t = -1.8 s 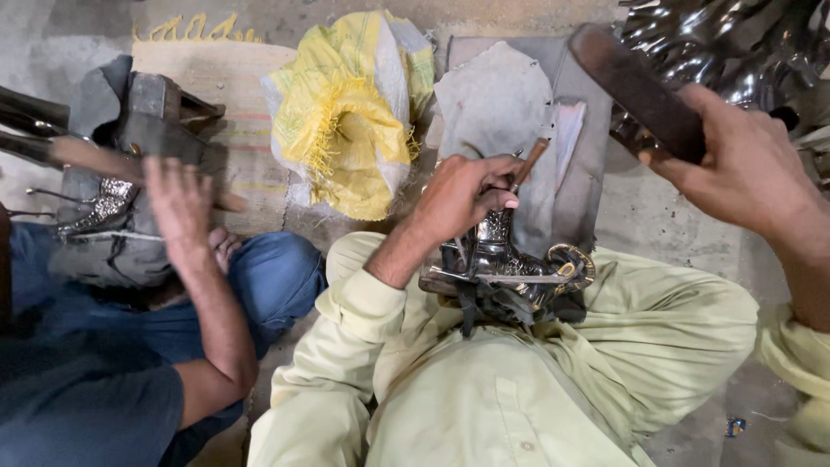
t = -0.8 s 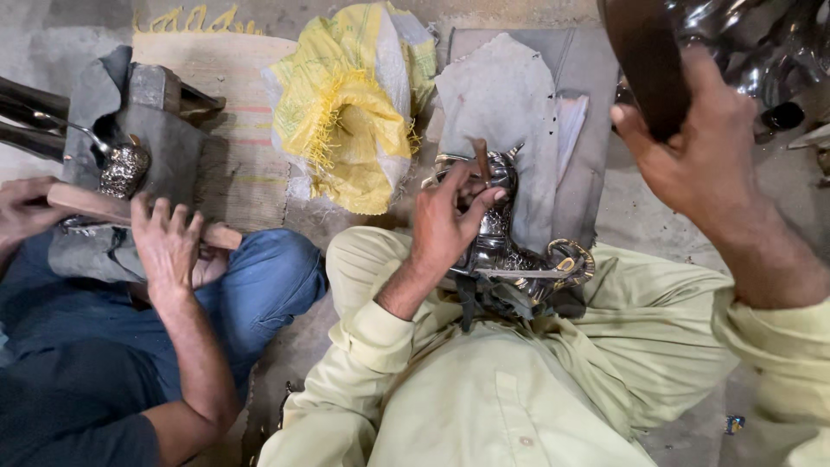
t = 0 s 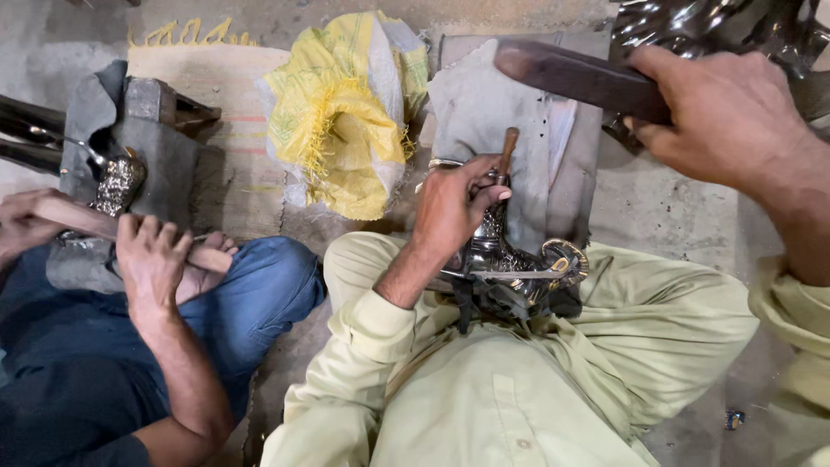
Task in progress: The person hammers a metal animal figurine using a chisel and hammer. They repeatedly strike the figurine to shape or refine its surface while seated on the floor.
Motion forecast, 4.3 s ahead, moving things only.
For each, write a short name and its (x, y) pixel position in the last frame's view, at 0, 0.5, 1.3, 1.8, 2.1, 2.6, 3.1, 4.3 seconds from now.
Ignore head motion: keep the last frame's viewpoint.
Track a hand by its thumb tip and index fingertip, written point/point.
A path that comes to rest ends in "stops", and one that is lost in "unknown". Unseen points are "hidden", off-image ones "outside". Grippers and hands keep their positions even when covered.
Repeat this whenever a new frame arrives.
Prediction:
dark wooden bar hammer: (622, 91) (661, 168) (644, 126) (661, 136) (647, 155) (655, 153) (624, 99) (637, 162)
small rusty chisel: (506, 157) (540, 173) (482, 170) (514, 166) (530, 168) (528, 170) (500, 178) (482, 176)
left hand: (508, 192)/(500, 160) (519, 203)/(530, 176) (500, 196)/(484, 180) (511, 195)/(505, 171) (518, 201)/(524, 173) (513, 204)/(516, 178) (502, 202)/(492, 179) (492, 196)/(481, 177)
right hand: (650, 136)/(636, 97) (645, 208)/(656, 176) (632, 140)/(619, 104) (651, 152)/(643, 112) (655, 182)/(668, 144) (645, 188)/(661, 156) (635, 139)/(638, 106) (622, 173)/(615, 140)

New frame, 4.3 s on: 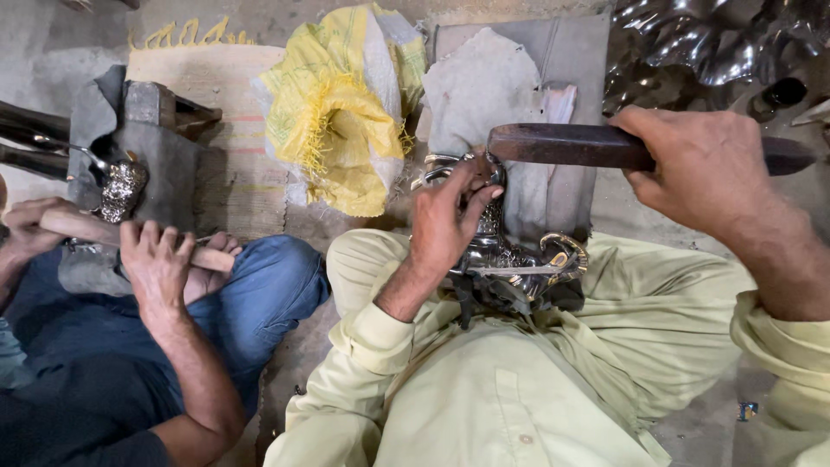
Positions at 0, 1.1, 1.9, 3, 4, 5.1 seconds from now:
dark wooden bar hammer: (642, 149) (654, 190) (655, 245) (644, 186) (629, 140) (654, 186)
small rusty chisel: (482, 169) (479, 136) (524, 197) (483, 173) (495, 184) (525, 195)
left hand: (493, 188)/(481, 170) (494, 183)/(490, 157) (507, 232)/(519, 202) (498, 211)/(488, 189) (497, 217)/(493, 186) (506, 229)/(519, 202)
right hand: (627, 161)/(619, 127) (642, 227)/(651, 201) (627, 265)/(638, 241) (648, 215)/(656, 186) (629, 156)/(614, 116) (628, 208)/(652, 191)

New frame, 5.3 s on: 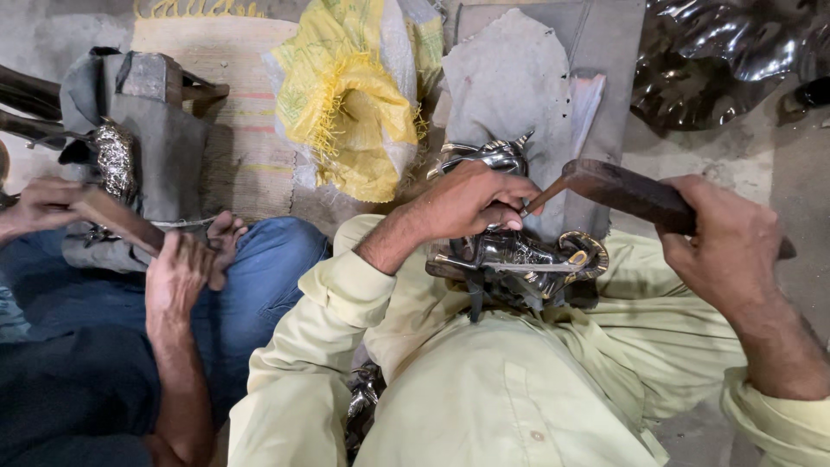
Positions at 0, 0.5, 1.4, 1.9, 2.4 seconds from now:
dark wooden bar hammer: (668, 208) (657, 160) (645, 135) (690, 151) (650, 206)
small rusty chisel: (543, 197) (476, 181) (522, 176) (540, 189) (521, 171)
left hand: (522, 227)/(539, 199) (497, 209)/(485, 184) (518, 212)/(520, 181) (522, 223)/(534, 195) (515, 213)/(522, 184)
right hand: (657, 214)/(677, 187) (634, 197)/(654, 167) (661, 167)/(665, 125) (660, 206)/(679, 173) (651, 237)/(663, 210)

